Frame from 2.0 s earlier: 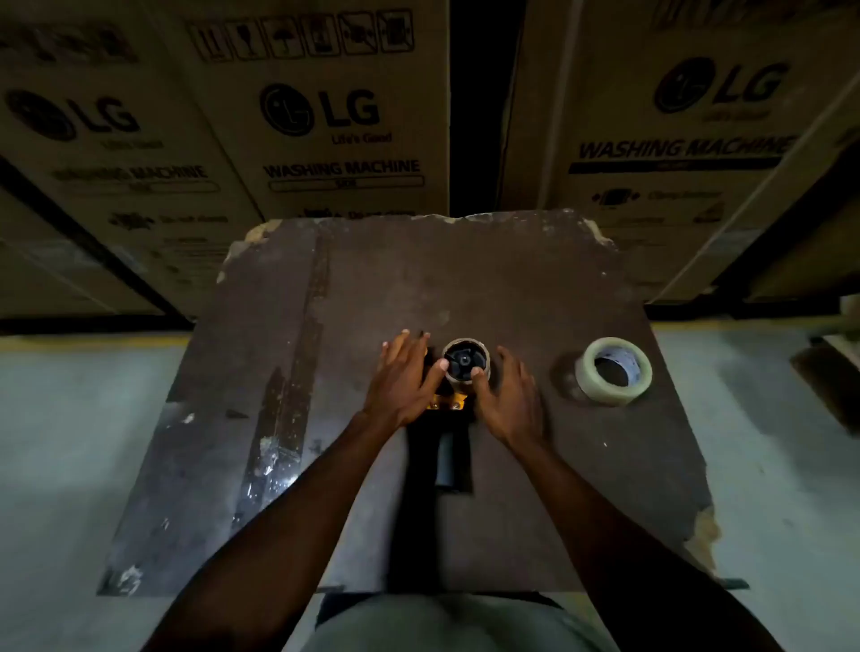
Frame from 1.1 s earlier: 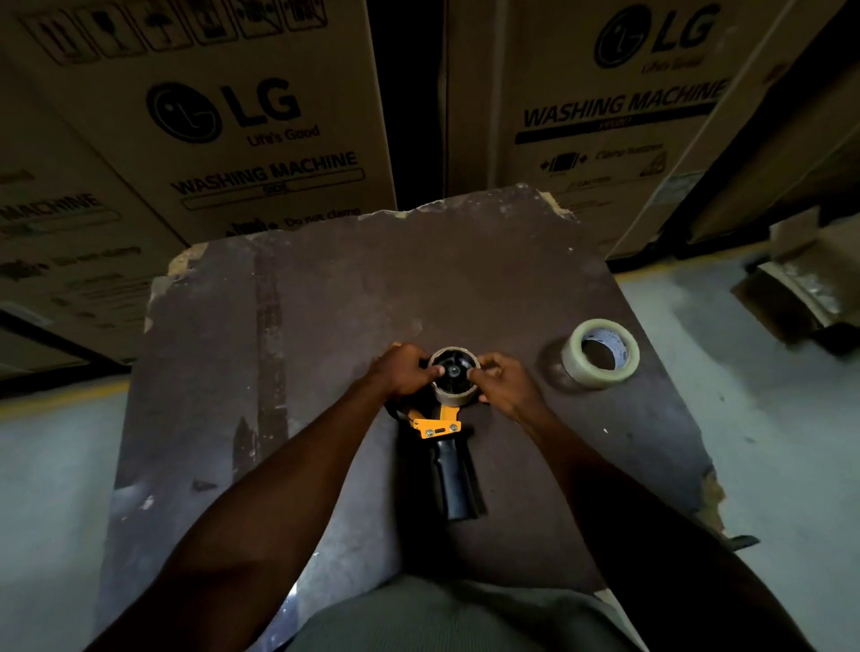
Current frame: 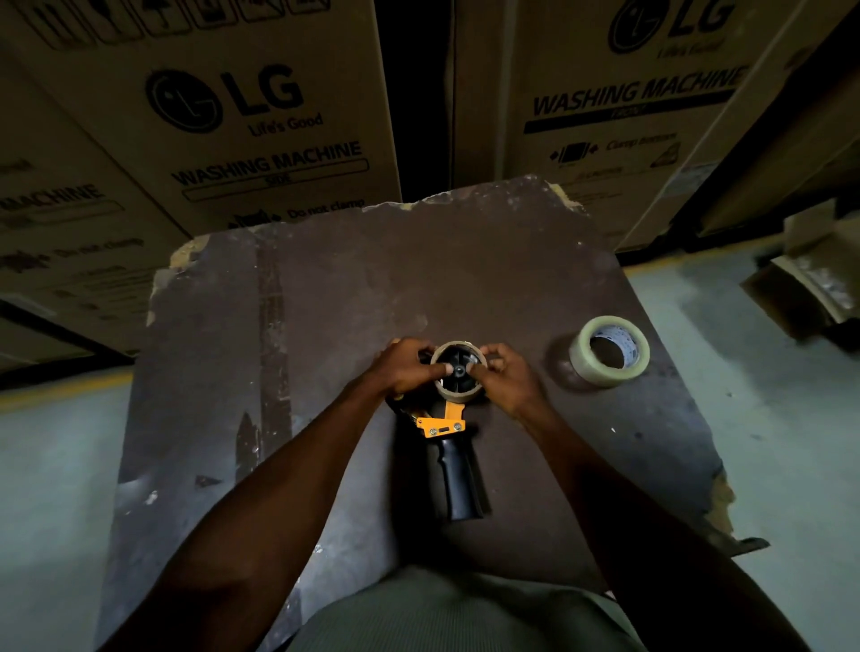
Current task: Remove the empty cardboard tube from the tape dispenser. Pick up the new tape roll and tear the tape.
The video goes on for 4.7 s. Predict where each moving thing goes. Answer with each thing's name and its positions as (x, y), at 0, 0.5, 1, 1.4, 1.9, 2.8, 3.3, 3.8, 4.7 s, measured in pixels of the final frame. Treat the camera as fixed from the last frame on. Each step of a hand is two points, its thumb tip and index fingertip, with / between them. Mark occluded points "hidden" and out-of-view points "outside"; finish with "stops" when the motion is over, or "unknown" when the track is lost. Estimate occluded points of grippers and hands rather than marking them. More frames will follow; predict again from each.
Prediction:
empty cardboard tape tube: (458, 370) (458, 371) (459, 367) (459, 367) (459, 368) (527, 412) (659, 501) (693, 534) (736, 630)
left hand: (456, 369)/(444, 361) (444, 397)/(445, 346) (449, 391)/(448, 342) (451, 388)/(451, 339) (454, 388)/(452, 338) (458, 406)/(445, 361) (447, 426)/(436, 384) (450, 424)/(431, 383) (406, 462)/(380, 431)
right hand: (467, 369)/(472, 359) (461, 403)/(462, 355) (459, 400)/(462, 354) (467, 402)/(466, 355) (461, 402)/(463, 349) (509, 426)/(530, 367) (614, 496)/(646, 452) (632, 508)/(702, 478) (431, 457)/(432, 474)

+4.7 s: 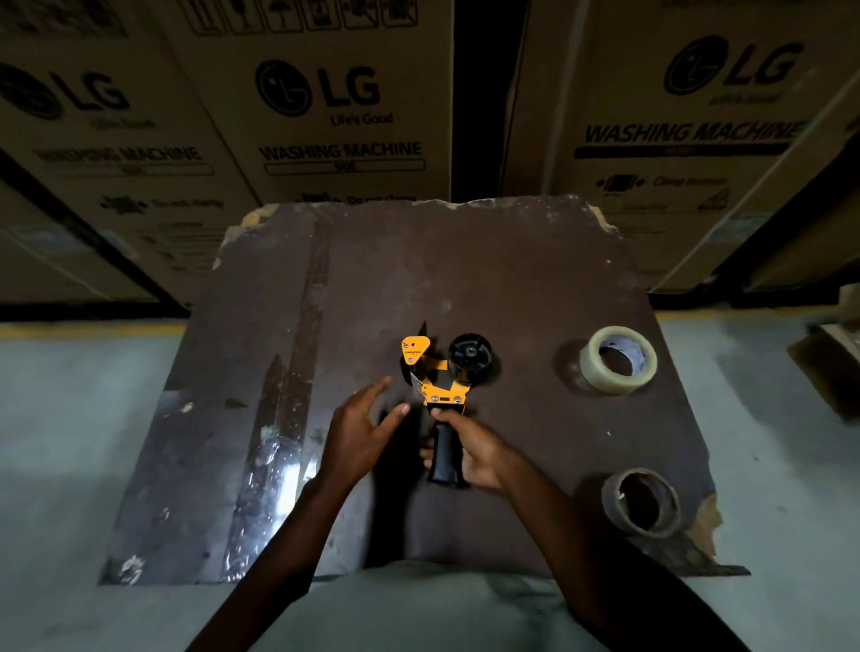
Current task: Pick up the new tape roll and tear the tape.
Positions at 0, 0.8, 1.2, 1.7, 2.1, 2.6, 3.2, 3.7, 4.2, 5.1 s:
orange and black tape dispenser: (445, 394) (458, 333) (474, 298) (485, 295) (487, 285) (462, 363) (453, 418) stops
left hand: (406, 406)/(389, 382) (404, 312)/(412, 316) (420, 265)/(431, 280) (429, 273)/(439, 276) (430, 297)/(438, 301) (400, 347)/(386, 331) (421, 411)/(415, 383) (434, 407)/(423, 370) (554, 387)/(539, 338) (598, 359)/(590, 336)
right hand: (430, 416)/(428, 433) (429, 368)/(432, 374) (444, 336)/(444, 342) (453, 335)/(455, 339) (456, 321)/(458, 327) (438, 397)/(439, 402) (442, 442)/(436, 455) (467, 437)/(490, 453) (590, 406)/(643, 377) (605, 375)/(628, 319)

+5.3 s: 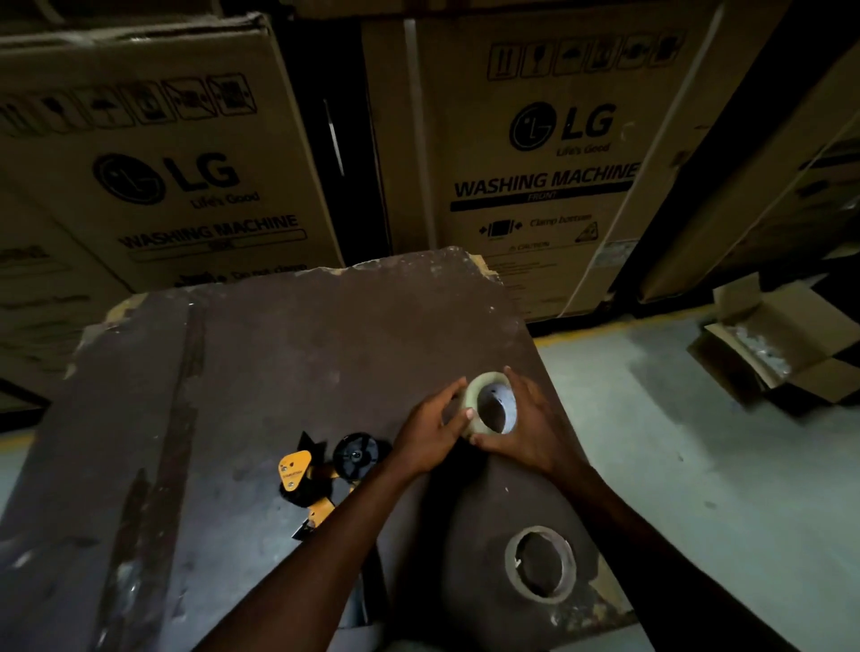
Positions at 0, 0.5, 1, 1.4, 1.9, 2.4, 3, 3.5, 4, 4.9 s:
clear tape roll: (488, 406) (439, 442) (392, 452) (381, 446) (371, 446) (380, 416) (369, 405) (372, 426) (370, 440) (371, 458)
left hand: (470, 413)/(461, 384) (429, 447)/(417, 390) (392, 471)/(359, 393) (362, 449)/(346, 383) (345, 433)/(366, 409) (345, 415)/(339, 381) (347, 437)/(351, 418) (362, 456)/(354, 376) (344, 414)/(346, 398) (306, 390)/(317, 400)
right hand: (468, 436)/(503, 373) (423, 453)/(464, 392) (398, 418)/(383, 415) (371, 411)/(361, 415) (369, 408)/(362, 432) (388, 376)/(387, 379) (389, 366)/(390, 353) (386, 358)/(374, 370) (376, 375)/(362, 363) (366, 489)/(354, 403)

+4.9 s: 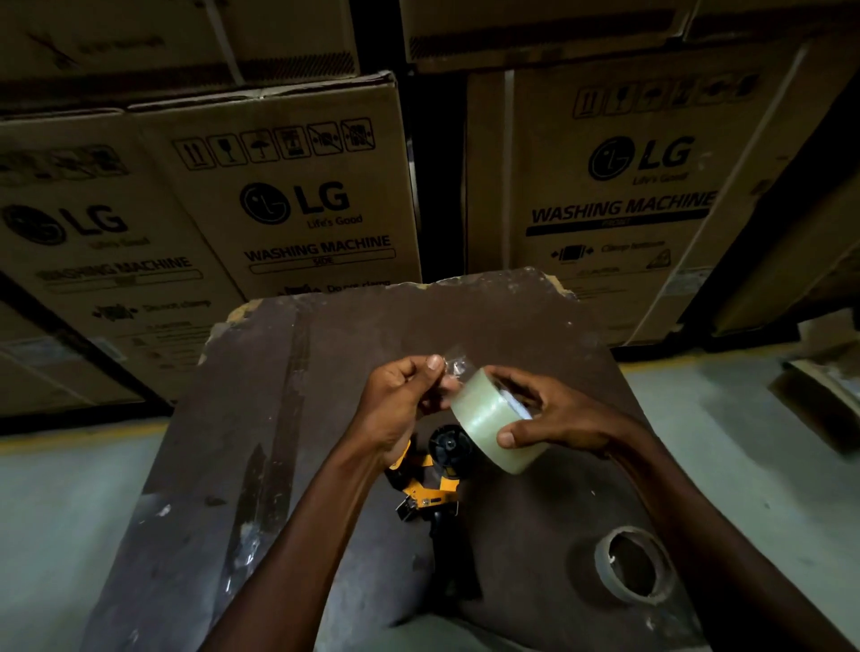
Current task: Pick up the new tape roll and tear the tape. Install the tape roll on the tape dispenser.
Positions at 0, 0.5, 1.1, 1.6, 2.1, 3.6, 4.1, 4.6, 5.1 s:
clear tape roll: (500, 421) (492, 422) (475, 436) (449, 432) (442, 438) (450, 435) (444, 437) (452, 443) (452, 444)
left hand: (444, 361)/(451, 370) (443, 400)/(437, 370) (419, 417)/(419, 416) (396, 446)/(400, 438) (398, 481)/(397, 480) (426, 440)/(430, 423) (424, 446)/(433, 433) (433, 453)/(433, 439) (430, 450)/(421, 418)
right hand: (502, 442)/(481, 376) (488, 444)/(465, 378) (485, 467)/(448, 392) (455, 471)/(433, 392) (454, 478)/(426, 400) (469, 437)/(463, 435) (465, 439)/(459, 432) (470, 441)/(464, 439) (468, 447)/(466, 449)

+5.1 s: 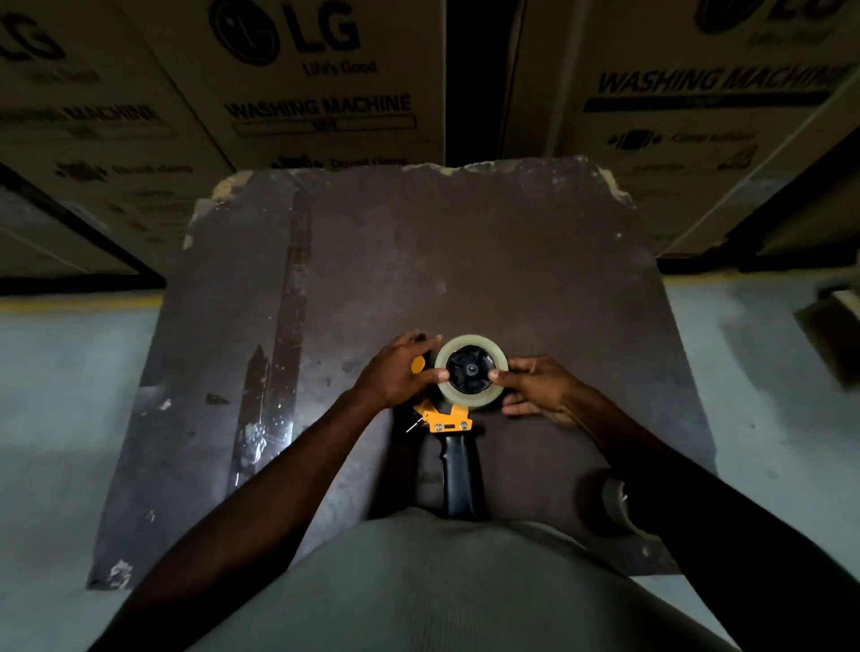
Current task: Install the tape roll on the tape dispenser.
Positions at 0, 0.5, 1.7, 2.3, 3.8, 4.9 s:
left hand: (447, 374)/(439, 336) (409, 413)/(398, 405) (412, 416)/(410, 409) (397, 419)/(397, 418) (407, 376)/(402, 396) (413, 391)/(412, 397)
right hand: (488, 373)/(486, 373) (490, 378)/(490, 379) (496, 391)/(494, 412) (444, 460)/(446, 469) (456, 476)/(460, 480) (468, 427)/(486, 430)

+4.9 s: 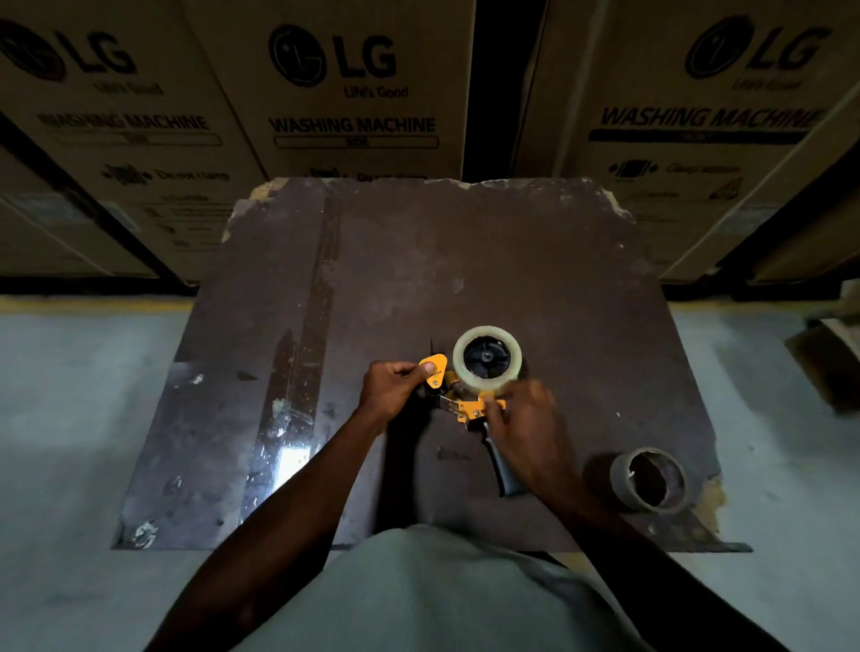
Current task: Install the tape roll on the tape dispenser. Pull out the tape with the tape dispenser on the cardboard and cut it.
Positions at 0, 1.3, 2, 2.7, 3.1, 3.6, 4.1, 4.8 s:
orange and black tape dispenser: (474, 407) (488, 386) (482, 399) (503, 441) (538, 507) (547, 516) (581, 586) (597, 636)
clear tape roll: (486, 359) (492, 331) (473, 352) (487, 390) (532, 454) (535, 463) (566, 531) (587, 576)
left hand: (436, 368)/(433, 375) (422, 315)/(432, 331) (425, 390)/(437, 349) (454, 392)/(451, 340) (482, 443)/(485, 383) (488, 523)/(508, 430) (507, 572)/(531, 480) (505, 545)/(538, 483)
right hand: (487, 399)/(502, 406) (487, 404)/(502, 406) (480, 425)/(498, 425) (484, 462)/(497, 469) (521, 538)/(533, 541) (533, 555)/(542, 544) (574, 634)/(579, 621) outside

